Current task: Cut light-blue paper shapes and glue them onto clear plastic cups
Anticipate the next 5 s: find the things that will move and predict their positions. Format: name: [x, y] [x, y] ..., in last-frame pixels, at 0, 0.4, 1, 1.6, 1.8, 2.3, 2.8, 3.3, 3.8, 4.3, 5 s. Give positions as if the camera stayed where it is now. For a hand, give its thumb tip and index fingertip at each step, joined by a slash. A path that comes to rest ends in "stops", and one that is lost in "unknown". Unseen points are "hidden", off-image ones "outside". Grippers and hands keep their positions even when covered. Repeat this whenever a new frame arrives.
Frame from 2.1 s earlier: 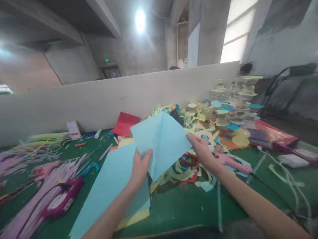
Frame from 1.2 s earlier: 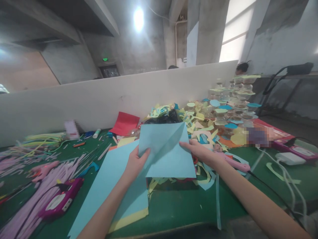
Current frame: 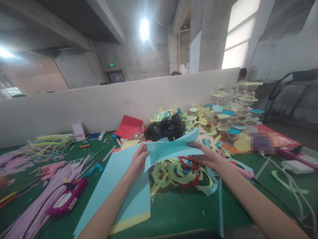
light-blue paper square: [172, 149] [172, 149] [167, 140] [166, 144] [167, 144] [170, 146] [170, 148] [170, 149] [170, 149] [170, 152] [169, 153]
right hand: [187, 144]/[187, 145] [189, 143]/[189, 144] [188, 146]/[185, 142] [185, 141]/[183, 138] [186, 140]/[184, 138] [185, 140]/[184, 141] [185, 142]/[184, 147] [186, 141]/[189, 146] [187, 141]/[194, 147] [186, 141]/[189, 146] [185, 141]/[192, 147]

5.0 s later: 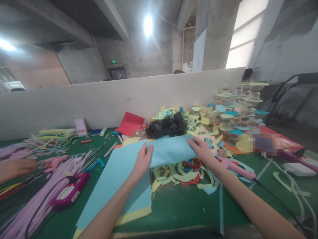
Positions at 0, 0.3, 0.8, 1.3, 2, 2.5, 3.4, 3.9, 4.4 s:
light-blue paper square: [171, 151] [171, 151] [172, 151] [172, 151] [172, 151] [171, 149] [179, 137] [176, 136] [170, 128]
right hand: [187, 140]/[194, 146] [187, 140]/[193, 146] [187, 140]/[190, 145] [188, 140]/[189, 145] [188, 140]/[195, 147] [187, 138]/[193, 145] [150, 170]/[147, 151] unknown

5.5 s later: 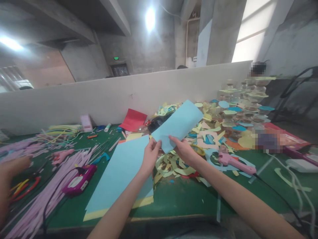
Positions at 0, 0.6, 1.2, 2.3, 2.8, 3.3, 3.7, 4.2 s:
light-blue paper square: [177, 126] [177, 128] [178, 128] [176, 128] [177, 124] [173, 123] [171, 124] [172, 128]
left hand: [162, 141]/[158, 147] [157, 139]/[158, 140] [166, 143]/[164, 147] [172, 147]/[170, 158] [171, 145]/[169, 159] [172, 145]/[168, 158] [170, 144]/[166, 156] [166, 145]/[162, 156]
right hand: [168, 137]/[167, 137] [169, 138]/[169, 137] [171, 137]/[171, 137] [170, 137]/[168, 136] [166, 140]/[167, 147] [166, 141]/[169, 158] [172, 133]/[166, 137] [192, 119]/[184, 118]

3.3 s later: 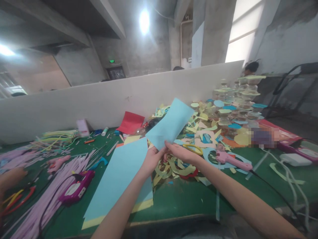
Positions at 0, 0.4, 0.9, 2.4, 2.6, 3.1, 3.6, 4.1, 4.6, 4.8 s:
light-blue paper square: [170, 125] [168, 126] [169, 130] [189, 118] [172, 129] [169, 133] [166, 132] [166, 133] [169, 134] [171, 135]
left hand: [169, 146]/[166, 160] [168, 145]/[164, 158] [164, 147]/[161, 158] [167, 148]/[167, 149] [162, 144]/[161, 147] [159, 144]/[157, 151] [157, 145]/[153, 155] [153, 145]/[156, 143] [158, 148]/[162, 143] [160, 150]/[164, 145]
right hand: [163, 143]/[167, 159] [169, 135]/[164, 139] [189, 119]/[180, 119] [198, 118]/[193, 118] [183, 125]/[177, 129] [198, 118]/[191, 119] [172, 134]/[168, 136] [174, 131]/[168, 134] [177, 129]/[171, 132] [176, 130]/[170, 135]

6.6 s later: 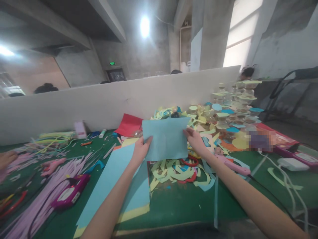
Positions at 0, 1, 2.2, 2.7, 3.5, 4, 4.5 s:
light-blue paper square: [166, 139] [135, 123] [135, 120] [139, 121] [143, 124] stops
red-handled scissors: [189, 159] [181, 150] [178, 157] [179, 157] stops
left hand: [151, 137]/[152, 136] [128, 132]/[127, 132] [126, 131]/[126, 130] [131, 133]/[132, 133] [136, 135]/[136, 135] [138, 136]/[139, 138] [137, 136]/[137, 136]
right hand: [183, 130]/[184, 134] [182, 152]/[186, 151] [172, 160]/[181, 159] unknown

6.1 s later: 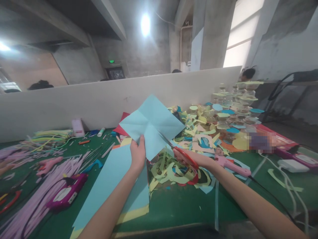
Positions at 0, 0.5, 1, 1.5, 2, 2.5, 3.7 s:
light-blue paper square: [151, 124] [152, 125] [151, 125] [151, 125] [154, 125] [155, 127] [159, 129]

